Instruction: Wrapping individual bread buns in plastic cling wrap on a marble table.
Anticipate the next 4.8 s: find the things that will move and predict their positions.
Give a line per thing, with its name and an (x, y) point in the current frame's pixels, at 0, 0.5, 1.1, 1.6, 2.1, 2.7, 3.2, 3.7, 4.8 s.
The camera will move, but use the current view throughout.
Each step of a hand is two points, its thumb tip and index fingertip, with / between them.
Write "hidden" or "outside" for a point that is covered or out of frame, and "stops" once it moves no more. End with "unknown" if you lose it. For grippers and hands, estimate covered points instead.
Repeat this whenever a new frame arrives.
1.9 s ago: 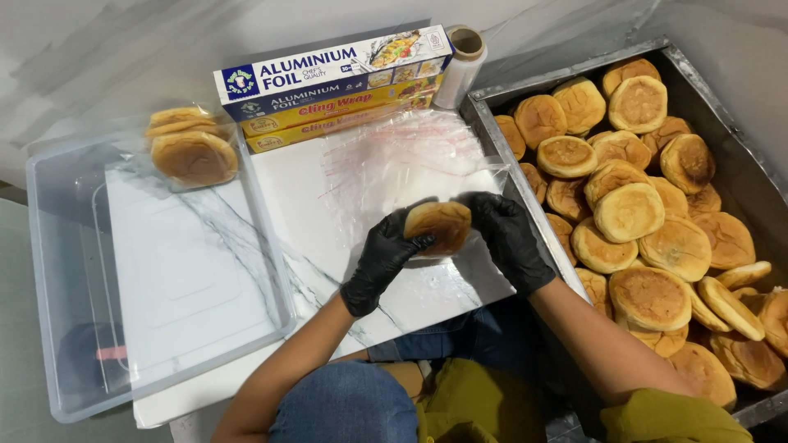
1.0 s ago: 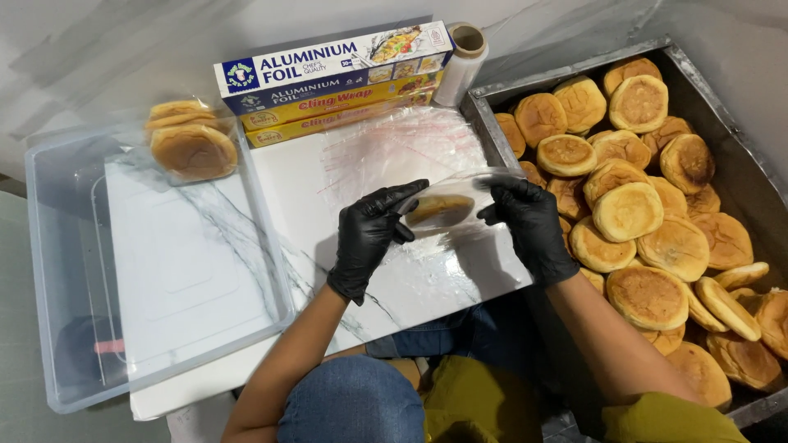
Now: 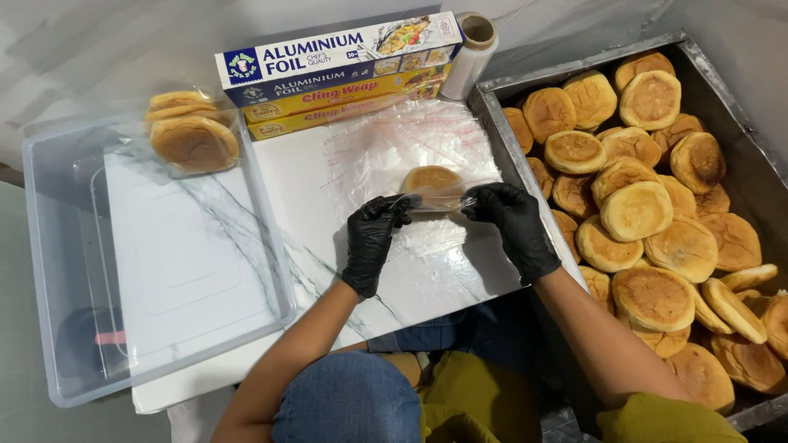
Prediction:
golden bun in clear plastic wrapper: (432, 188) (436, 189) (431, 198) (430, 199) (446, 197) (435, 223) (431, 227) (434, 234) (414, 203)
left hand: (411, 201)/(409, 199) (405, 196)/(398, 194) (399, 200)/(390, 189) (414, 205)/(408, 192) (394, 200)/(345, 160) (403, 198)/(393, 190) (398, 196)/(397, 195) (399, 194)/(382, 177) (407, 198)/(405, 179)
right hand: (481, 191)/(479, 190) (475, 191)/(482, 189) (493, 192)/(502, 167) (444, 223)/(439, 198) (455, 212)/(472, 180) (439, 230)/(447, 200) (434, 231)/(438, 204) (434, 238)/(438, 213) (455, 202)/(455, 185)

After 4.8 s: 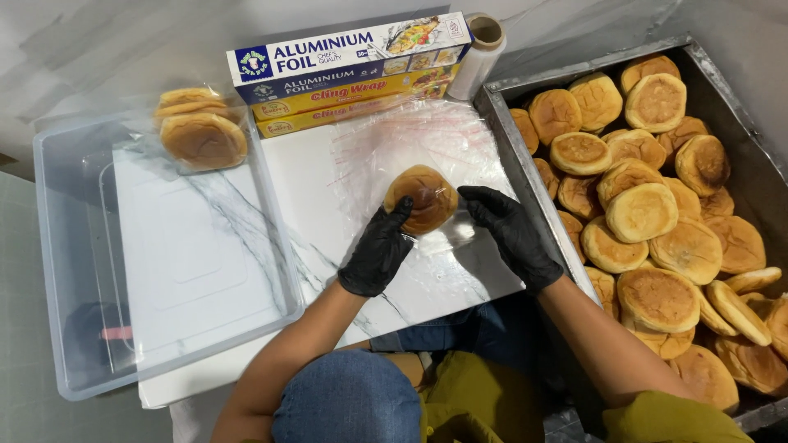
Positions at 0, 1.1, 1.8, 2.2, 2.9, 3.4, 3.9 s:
golden bun in clear plastic wrapper: (421, 201) (428, 206) (415, 194) (423, 200) (448, 241) (452, 251) (453, 256)
left hand: (414, 196)/(412, 177) (421, 204)/(422, 182) (411, 195)/(406, 174) (412, 203)/(409, 179) (453, 247)/(454, 213) (452, 253)/(456, 225) (453, 259)/(458, 234)
right hand: (462, 200)/(461, 184) (448, 216)/(451, 190) (468, 207)/(464, 212) (460, 212)/(467, 201) (502, 198)/(491, 177) (482, 204)/(489, 207) (472, 212)/(477, 218)

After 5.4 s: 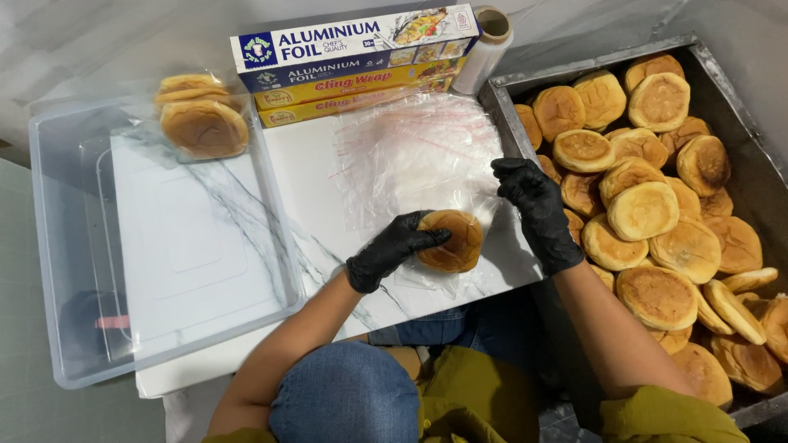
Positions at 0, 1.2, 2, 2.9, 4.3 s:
golden bun in clear plastic wrapper: (449, 241) (437, 209) (441, 216) (454, 202) (453, 244)
left hand: (455, 237)/(458, 216) (430, 201)/(430, 185) (412, 181)/(414, 173) (453, 213)/(446, 193) (441, 217)/(446, 209)
right hand: (500, 179)/(499, 184) (449, 217)/(451, 194) (442, 222)/(449, 201) (446, 205)/(456, 191) (447, 251)/(448, 228)

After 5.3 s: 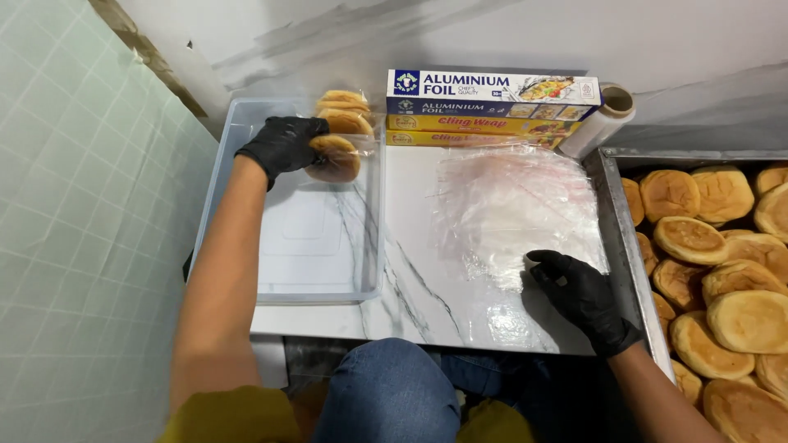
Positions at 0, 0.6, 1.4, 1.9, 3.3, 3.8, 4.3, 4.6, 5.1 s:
golden bun in clear plastic wrapper: (332, 159) (344, 148) stops
empty clear plastic wrapper: hidden hidden hidden (525, 263) (521, 288) (527, 294) (528, 286) (526, 284) (536, 286)
left hand: (324, 156)/(332, 129) (325, 143)/(338, 121) (353, 184)/(351, 181) (524, 257)/(534, 211) (529, 250)/(531, 220) (514, 247)/(517, 241) (510, 233)/(501, 233) (519, 259)/(550, 247) (517, 246)/(521, 207)
right hand: (537, 273)/(533, 254) (533, 267)/(529, 253) (531, 274)/(526, 259) (529, 280)/(528, 264) (563, 253)/(564, 244) (566, 248)/(567, 244) (592, 248)/(616, 230) (504, 288)/(558, 228) (578, 267)/(569, 249)

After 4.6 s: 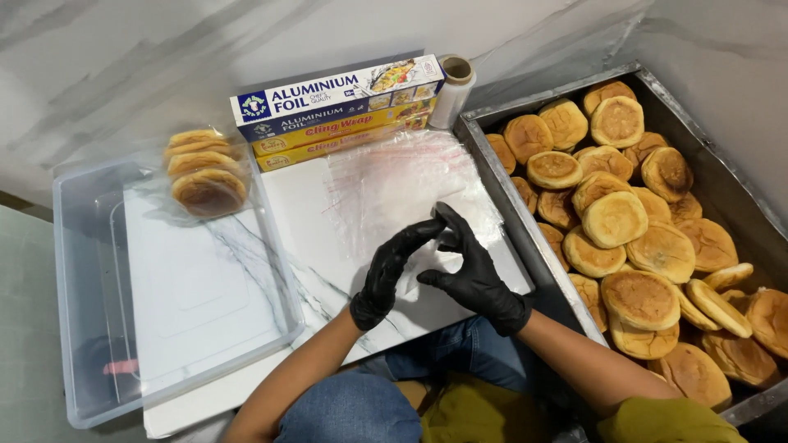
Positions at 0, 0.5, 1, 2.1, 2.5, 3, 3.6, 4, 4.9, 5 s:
golden bun with a dark spot: (661, 252) (661, 252) (661, 252) (661, 252) (661, 252) (660, 246) (690, 234) (703, 191) (450, 184) (434, 198)
empty clear plastic wrapper: (431, 265) (443, 261) (441, 261) (442, 264) (441, 265) (449, 267) (439, 270) (439, 268) (434, 276) (431, 276)
left hand: (412, 246)/(438, 224) (413, 231)/(407, 192) (415, 225)/(394, 188) (415, 242)/(411, 244) (411, 235)/(408, 230) (406, 244)/(413, 235) (405, 236)/(404, 230) (409, 231)/(405, 230) (404, 221)/(405, 203) (398, 226)/(400, 209)
right hand: (416, 275)/(442, 202) (469, 231)/(459, 216) (454, 238)/(456, 220) (468, 219)/(469, 218) (518, 189)/(521, 171) (646, 259)/(675, 212) (692, 240)/(704, 223) (710, 194)/(717, 177) (446, 184)/(458, 147) (433, 200)/(443, 156)

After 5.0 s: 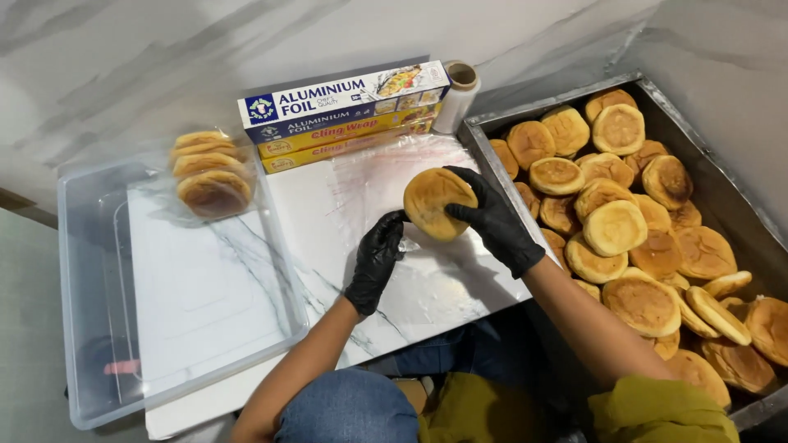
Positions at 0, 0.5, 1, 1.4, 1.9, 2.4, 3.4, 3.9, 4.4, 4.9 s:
golden bun with a dark spot: (440, 203) (419, 219) (458, 187) (543, 149) (425, 222) (426, 221) (434, 230) (433, 222) (446, 206) (457, 200)
empty clear plastic wrapper: (433, 281) (431, 280) (438, 278) (440, 279) (438, 301) (438, 297) (443, 301) (438, 297) (442, 294) (451, 297)
left hand: (402, 230)/(404, 213) (421, 222)/(417, 227) (423, 227)/(419, 226) (421, 223)/(418, 224) (433, 236)/(430, 250) (433, 236)/(428, 246) (446, 245)/(435, 253) (424, 230)/(423, 223) (440, 254)/(431, 232) (446, 265)/(444, 228)
right hand: (438, 205)/(448, 162) (435, 219)/(448, 174) (452, 195)/(464, 156) (540, 157)/(578, 129) (422, 252)/(436, 178) (450, 205)/(446, 176) (439, 219)/(443, 195) (439, 210)/(440, 186) (457, 199)/(465, 171) (462, 195)/(468, 178)

